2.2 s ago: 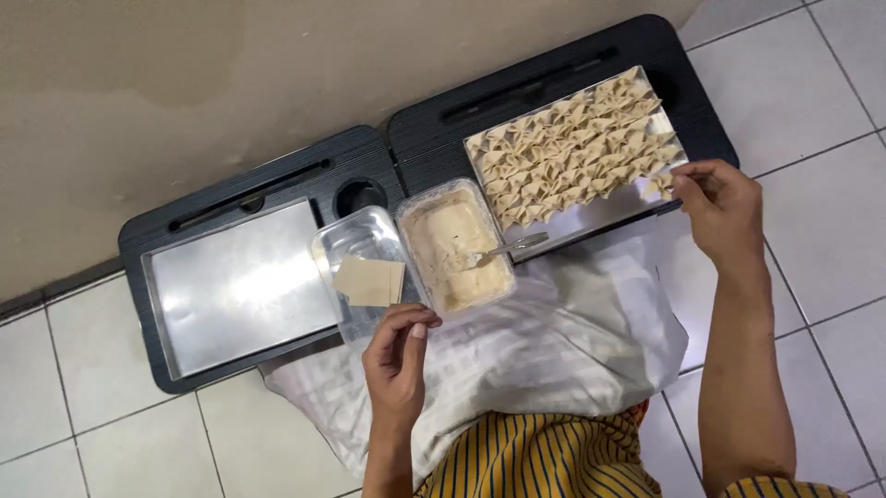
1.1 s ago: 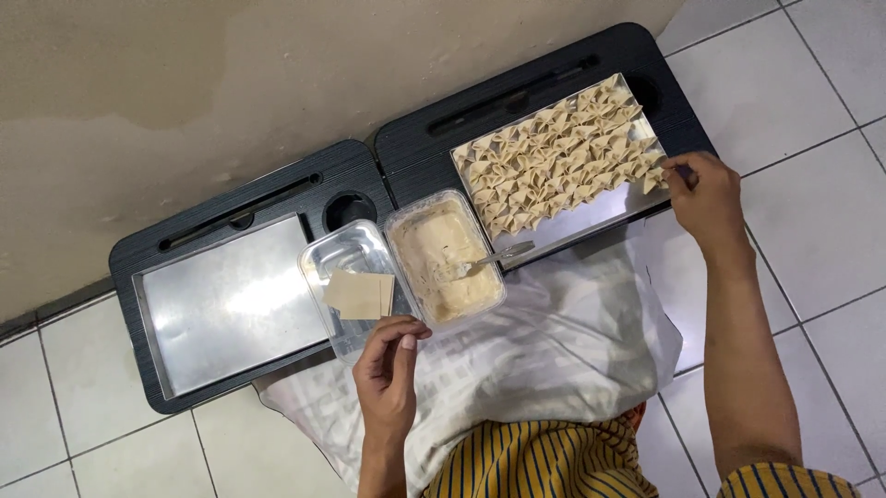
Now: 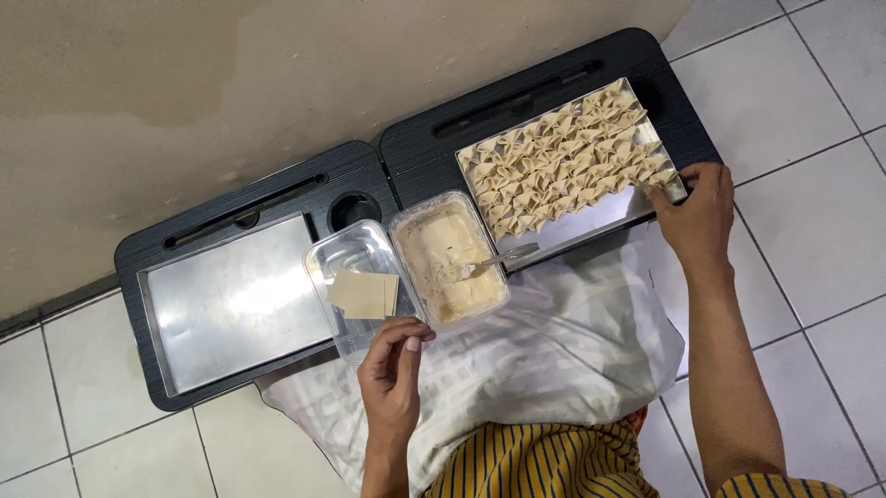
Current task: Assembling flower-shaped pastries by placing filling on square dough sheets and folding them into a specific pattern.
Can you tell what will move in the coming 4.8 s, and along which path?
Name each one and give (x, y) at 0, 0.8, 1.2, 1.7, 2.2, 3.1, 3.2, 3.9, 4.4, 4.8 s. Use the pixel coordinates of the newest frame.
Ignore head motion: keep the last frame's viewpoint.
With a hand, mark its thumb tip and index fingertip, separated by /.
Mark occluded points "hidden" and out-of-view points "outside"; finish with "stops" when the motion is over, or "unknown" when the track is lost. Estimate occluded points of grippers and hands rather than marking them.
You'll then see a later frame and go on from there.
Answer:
square dough sheet: (357, 292) (357, 292) (350, 304) (350, 303) (348, 300) (378, 301) stops
left hand: (414, 339)/(428, 335) (354, 316)/(340, 295) (356, 318)/(338, 300) (359, 319)/(342, 302) (362, 324)/(348, 300) (370, 306)/(384, 299) (372, 306)/(386, 299) stops
right hand: (649, 191)/(685, 174) (558, 251)/(560, 242) (378, 323)/(365, 293) (386, 323)/(368, 290) (377, 311)/(370, 299) (515, 283)/(511, 258) (515, 273)/(510, 264) (496, 251)/(500, 257) (492, 260)/(505, 265) (492, 253)/(502, 262)

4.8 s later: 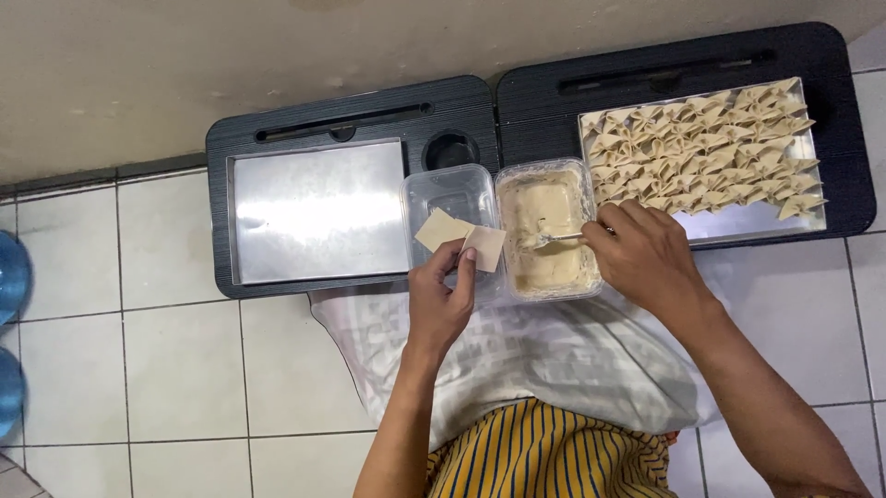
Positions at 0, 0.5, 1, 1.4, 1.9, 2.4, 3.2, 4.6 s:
metal fork: (573, 238) (571, 238) (577, 236) (576, 238) (583, 236) (591, 235) (568, 247) (560, 254)
left hand: (467, 253)/(481, 249) (468, 252)/(481, 246) (468, 252)/(482, 248) (468, 252)/(482, 247) (470, 250)/(479, 251) (466, 248)/(480, 252) (468, 266)/(492, 271) (469, 271)/(484, 301)
right hand: (593, 229)/(600, 241) (590, 227)/(602, 238) (587, 237)/(601, 229) (595, 243)/(606, 235) (615, 237)/(619, 230) (636, 239)/(639, 231) (610, 240)/(609, 245) (628, 250)/(594, 241)

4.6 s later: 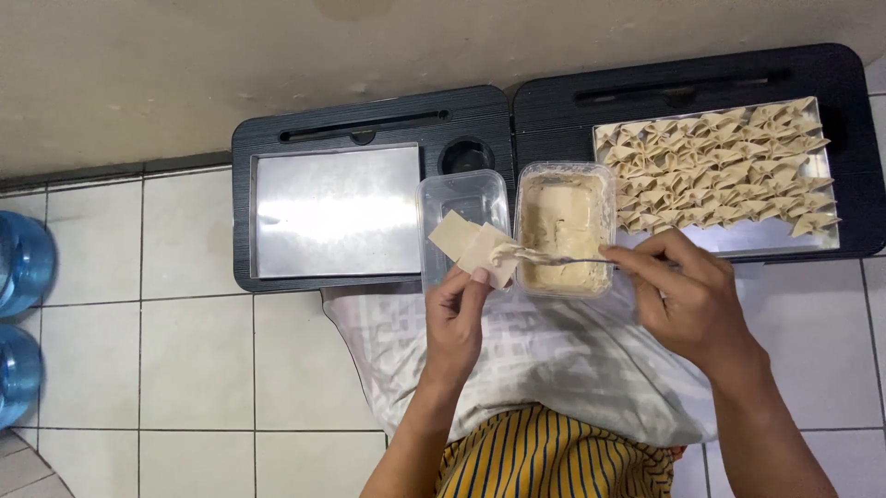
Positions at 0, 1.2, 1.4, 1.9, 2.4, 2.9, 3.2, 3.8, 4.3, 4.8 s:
square dough sheet: (489, 256) (495, 260) (491, 265) (481, 257) (494, 259) (489, 269) (494, 271) stops
left hand: (482, 272)/(496, 302) (488, 276)/(517, 279) (486, 275)/(517, 274) (479, 277)/(500, 282) (478, 269)/(503, 262) (474, 278)/(504, 284) (484, 283)/(510, 277) (482, 276)/(502, 295) stops
right hand: (640, 259)/(607, 248) (655, 269)/(605, 252) (656, 278)/(600, 250) (659, 268)/(605, 250) (646, 275)/(599, 264) (670, 276)/(597, 261) (681, 275)/(601, 259) (665, 271)/(608, 253) stops

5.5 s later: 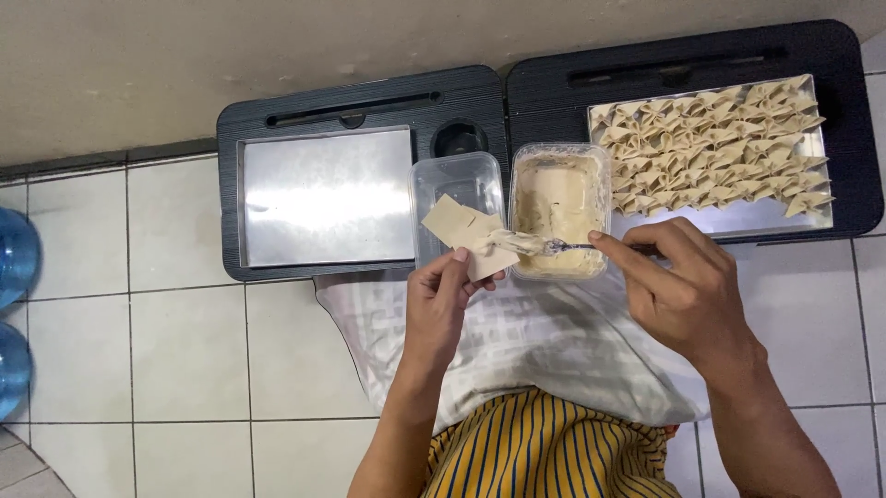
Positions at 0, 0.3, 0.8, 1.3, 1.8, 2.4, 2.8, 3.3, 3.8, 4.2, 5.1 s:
square dough sheet: (487, 250) (485, 249) (486, 251) (481, 252) (487, 250) (486, 245) (482, 246) (485, 245) (480, 244) (478, 243) (469, 241)
metal fork: (568, 246) (564, 249) (563, 248) (569, 243) (570, 240) (569, 251) (568, 257) (569, 246) (566, 246) (571, 243) (600, 214)
left hand: (465, 252)/(496, 261) (461, 252)/(491, 270) (460, 252)/(490, 270) (467, 261)/(494, 259) (471, 262)/(496, 268) (470, 261)/(491, 244) (464, 256)/(490, 266) (471, 261)/(493, 274) (468, 256)/(488, 272) (464, 257)/(490, 261) (449, 248)/(472, 240)
right hand: (646, 243)/(593, 239) (648, 248)/(590, 240) (650, 250)/(591, 244) (663, 256)/(594, 239) (661, 255)/(601, 242) (661, 254)/(601, 248) (663, 267)/(592, 257) (673, 275)/(598, 252) (663, 263)/(598, 245) (663, 262)/(604, 243) (654, 222)/(634, 218)

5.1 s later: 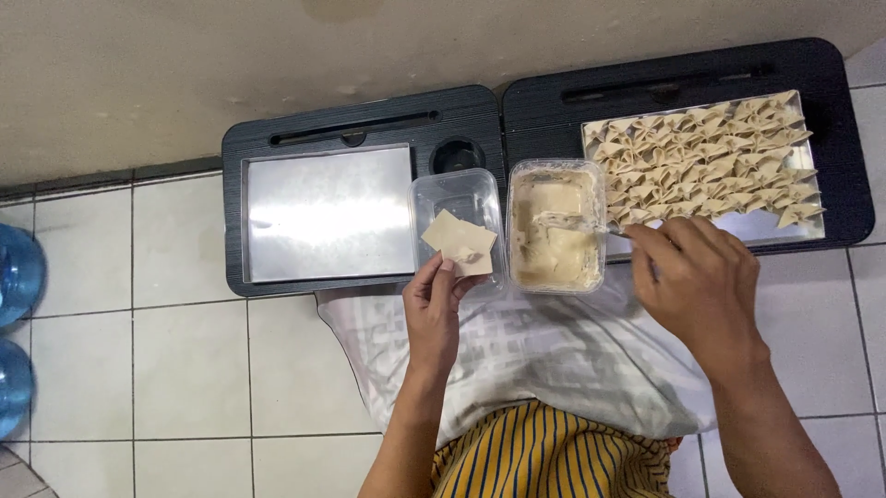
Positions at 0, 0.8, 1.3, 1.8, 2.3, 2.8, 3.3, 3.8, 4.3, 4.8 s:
metal fork: (595, 227) (576, 226) (578, 224) (586, 222) (585, 221) (586, 223) (586, 223) (584, 221) (585, 225) (557, 252)
right hand: (649, 234)/(628, 230) (604, 228)/(608, 239) (601, 225)/(613, 234) (613, 222)/(612, 223) (598, 227)/(602, 222) (603, 223)/(608, 232) (606, 226)/(606, 228) (605, 224)/(604, 223) (611, 234)/(602, 227) (612, 251)/(577, 246)

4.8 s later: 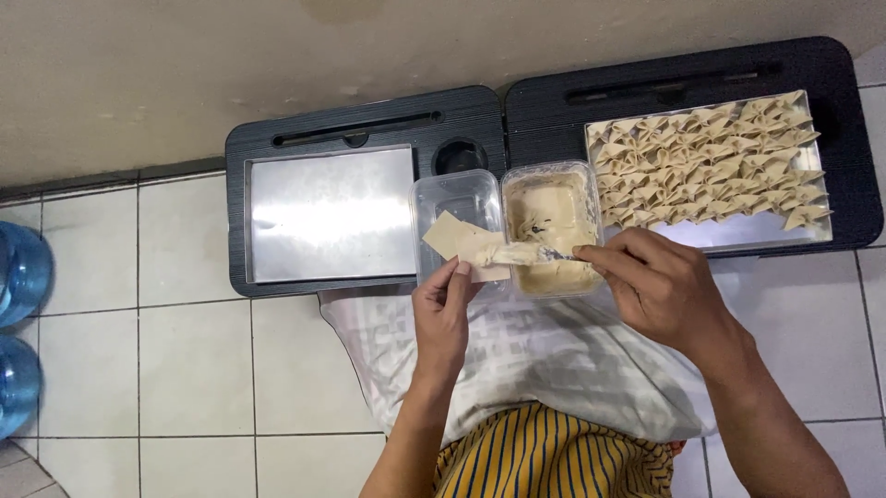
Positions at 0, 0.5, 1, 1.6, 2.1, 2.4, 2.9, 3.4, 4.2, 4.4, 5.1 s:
metal fork: (559, 256) (551, 267) (557, 255) (559, 257) (559, 268) (556, 270) (555, 275) (559, 263) (570, 264) (571, 266) (544, 255)
left hand: (465, 264)/(487, 258) (464, 269)/(487, 274) (462, 272)/(487, 260) (457, 272)/(488, 260) (468, 272)/(493, 263) (467, 273)/(493, 268) (458, 273)/(463, 316) (458, 276)/(469, 313) (447, 267)/(474, 266) (448, 265)/(475, 263) (460, 264)/(485, 289)
right hand: (615, 255)/(579, 250) (621, 265)/(579, 265) (651, 271)/(581, 256) (650, 268)/(590, 256) (651, 270)/(589, 260) (652, 271)/(583, 262) (653, 273)/(583, 264) (660, 275)/(580, 262) (664, 273)/(597, 262) (663, 270)/(597, 262) (624, 257)/(571, 253)

